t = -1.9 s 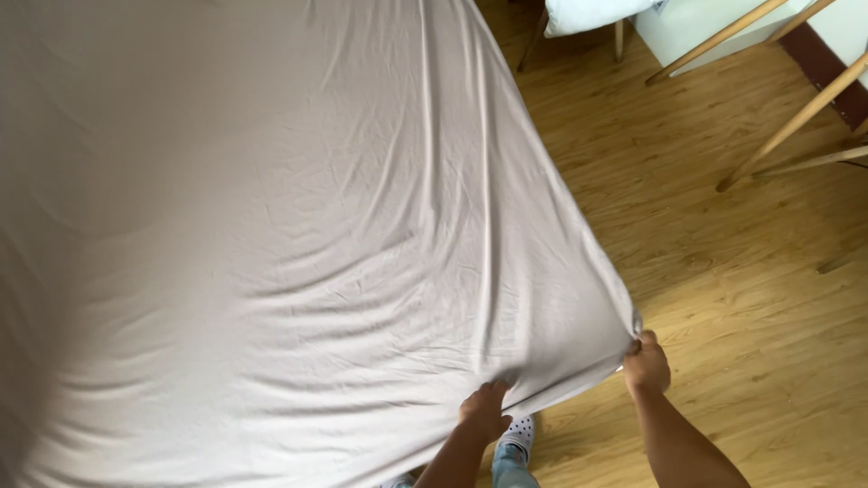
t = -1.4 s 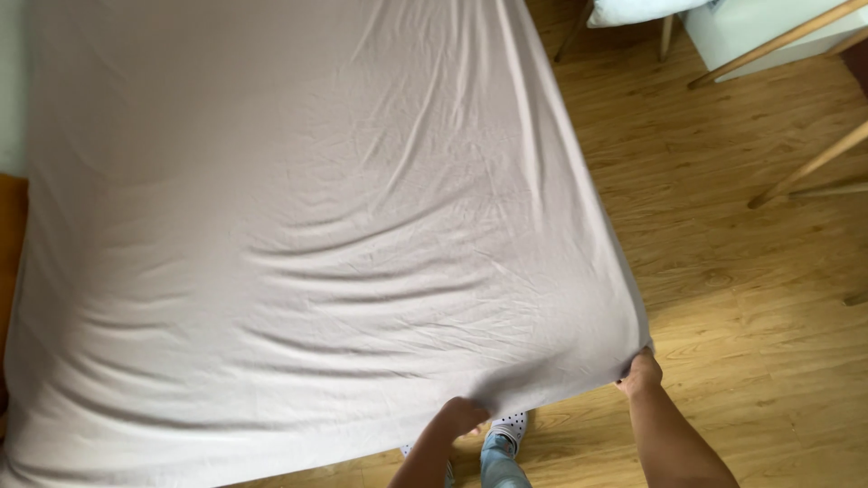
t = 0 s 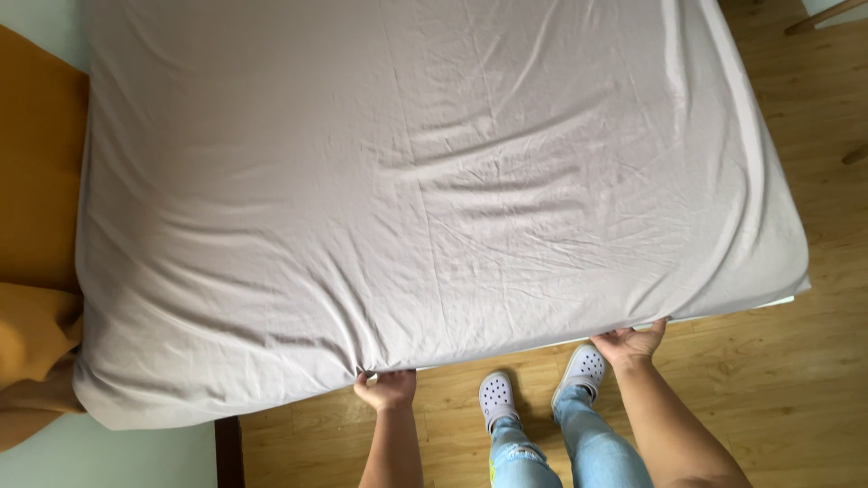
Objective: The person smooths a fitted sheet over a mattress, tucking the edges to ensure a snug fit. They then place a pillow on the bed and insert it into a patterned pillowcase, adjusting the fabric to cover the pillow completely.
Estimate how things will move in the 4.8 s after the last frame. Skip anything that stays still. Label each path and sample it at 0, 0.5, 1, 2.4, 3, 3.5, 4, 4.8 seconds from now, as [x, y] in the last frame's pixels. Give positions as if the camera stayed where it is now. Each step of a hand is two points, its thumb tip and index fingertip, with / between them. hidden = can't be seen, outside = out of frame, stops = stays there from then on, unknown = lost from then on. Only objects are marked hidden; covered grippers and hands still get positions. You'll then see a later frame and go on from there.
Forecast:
mauve fitted sheet: [407, 136] [423, 127] [408, 114] [491, 11] [324, 58] stops
left hand: [360, 375]/[377, 352] [358, 346]/[395, 373] [453, 322]/[447, 321] [737, 310]/[712, 308] [818, 205]/[798, 198] outside outside outside
right hand: [665, 315]/[622, 299] [689, 310]/[637, 303] [732, 274]/[765, 274] [785, 295]/[777, 287] outside outside outside outside

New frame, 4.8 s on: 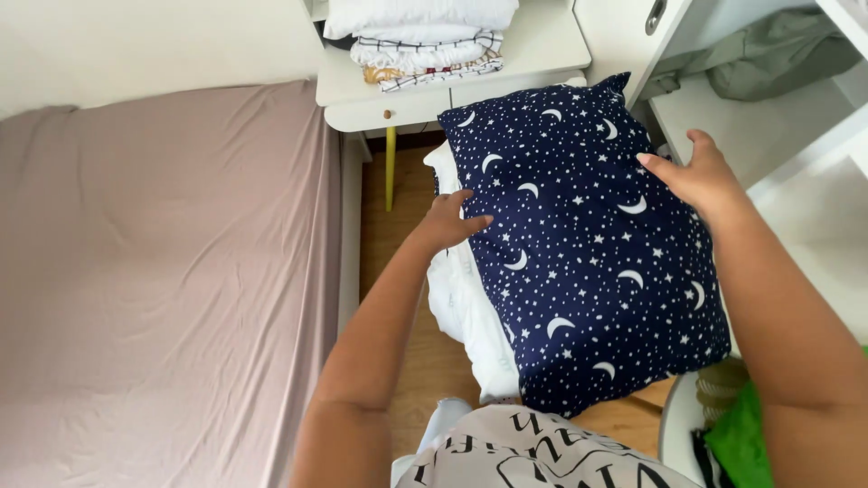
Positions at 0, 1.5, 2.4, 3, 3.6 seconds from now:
navy moon-and-star pillow: [586, 244] [451, 201] [172, 140] [173, 142] [196, 180]
left hand: [488, 225]/[470, 196] [362, 207]/[342, 214] [50, 151]/[67, 152] [75, 176]/[100, 191] [202, 192]/[180, 189]
right hand: [643, 157]/[695, 132] [462, 127]/[454, 126] [244, 97]/[232, 85] [187, 65]/[182, 53] [265, 174]/[302, 175]

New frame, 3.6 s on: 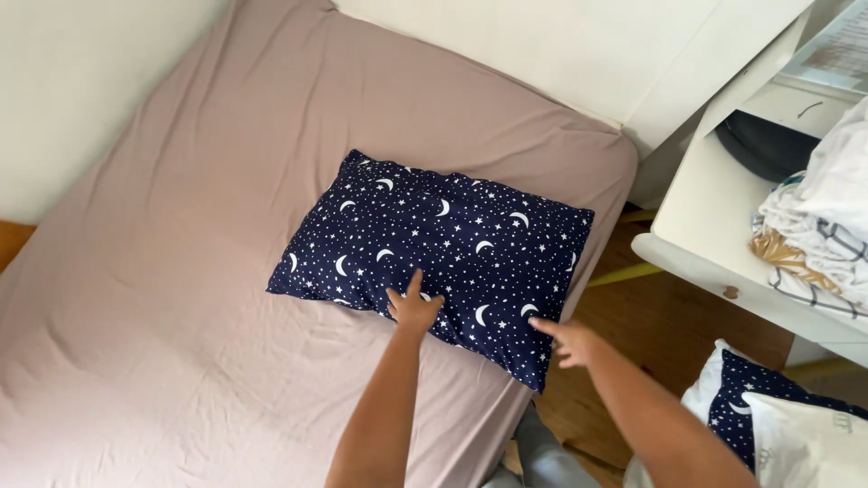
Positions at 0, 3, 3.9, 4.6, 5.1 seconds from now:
navy moon-and-star pillow: [437, 258] hidden [474, 301] stops

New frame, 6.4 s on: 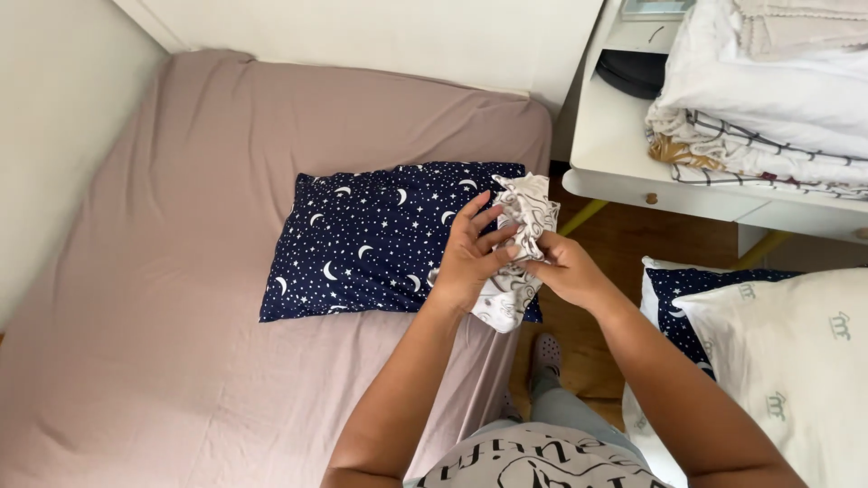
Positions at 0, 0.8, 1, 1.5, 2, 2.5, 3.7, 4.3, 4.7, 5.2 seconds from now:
white pillowcase with brown swirls: [515, 251] [550, 250] [524, 229] [503, 224] [509, 204] [559, 243] [550, 211] [525, 198] [501, 207] [504, 231]
left hand: [516, 247]/[490, 191] [511, 226]/[508, 218] [432, 212]/[429, 203] [338, 219]/[343, 217] [249, 191]/[259, 202] [367, 178]/[370, 186] [427, 220]/[419, 211] [360, 178]/[360, 181] [362, 209]/[353, 221] [389, 256]/[377, 252]
right hand: [522, 260]/[518, 240] [563, 229]/[556, 228] [599, 194]/[594, 193] [678, 150]/[673, 122] [763, 146]/[782, 144] [671, 167]/[669, 144] [689, 96]/[699, 82] [684, 115]/[705, 121] [612, 150]/[637, 154] [571, 146]/[569, 163]

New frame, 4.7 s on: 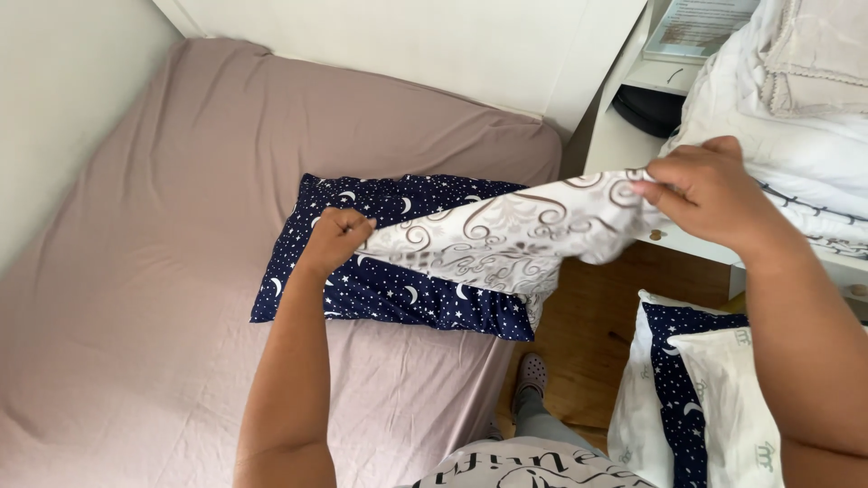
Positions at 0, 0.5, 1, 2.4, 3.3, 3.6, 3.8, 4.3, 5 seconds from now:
navy moon-and-star pillow: [396, 258] [396, 258] [396, 258] [396, 258] [347, 228] [318, 198] [386, 191] [607, 108] [519, 187]
white pillowcase with brown swirls: [515, 237] [514, 260] [521, 218] [518, 254] [562, 222] [543, 188] [582, 200] [572, 240] [568, 240]
left hand: [373, 222]/[362, 234] [393, 270]/[381, 266] [389, 198]/[367, 175] [387, 234]/[374, 232] [393, 212]/[396, 210] [322, 147]/[339, 136] [379, 119]/[396, 115] [427, 70]/[443, 62] [416, 251]/[421, 249]
right hand: [634, 195]/[658, 202] [594, 187]/[589, 202] [628, 216]/[655, 153] [591, 233]/[583, 215] [685, 175]/[691, 148] [603, 182]/[604, 166] [581, 196]/[564, 203] [564, 268]/[570, 225] [594, 98]/[574, 98]

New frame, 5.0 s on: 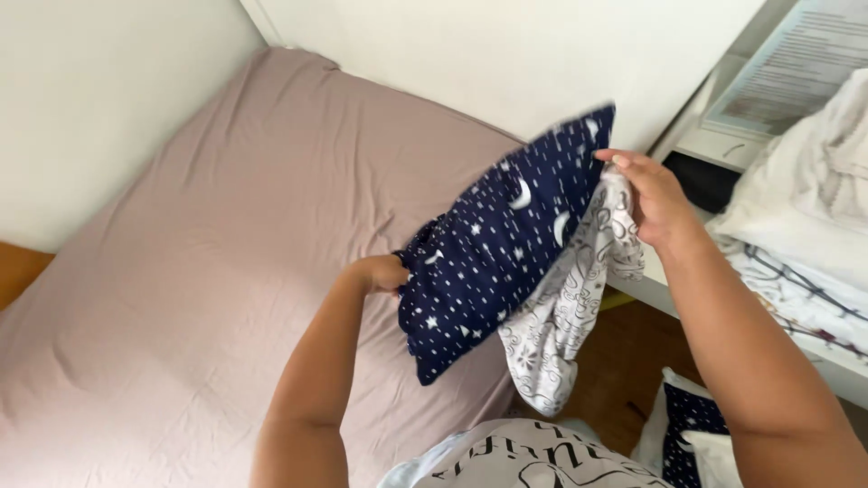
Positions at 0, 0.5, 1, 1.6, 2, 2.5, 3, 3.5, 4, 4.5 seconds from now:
navy moon-and-star pillow: [495, 244] [491, 234] [449, 237] [467, 260] [458, 258] [430, 252] [448, 248] [473, 252] [458, 251] [453, 255]
white pillowcase with brown swirls: [570, 298] [558, 308] [526, 125] [523, 195] [523, 217] [508, 207] [573, 189] [575, 193] [559, 197] [581, 184]
left hand: [421, 277]/[428, 276] [452, 205]/[432, 188] [492, 136]/[494, 70] [501, 188]/[517, 196] [477, 194]/[489, 173] [458, 187]/[459, 152] [510, 183]/[504, 139] [472, 156]/[477, 144] [448, 139]/[445, 128] [494, 207]/[482, 195]
right hand: [617, 163]/[600, 158] [569, 142]/[578, 131] [500, 176]/[496, 158] [506, 230]/[496, 226] [565, 232]/[580, 225] [583, 174]/[575, 169] [640, 43]/[638, 42] [601, 128]/[602, 133] [598, 151]/[605, 144] [702, 72]/[681, 77]

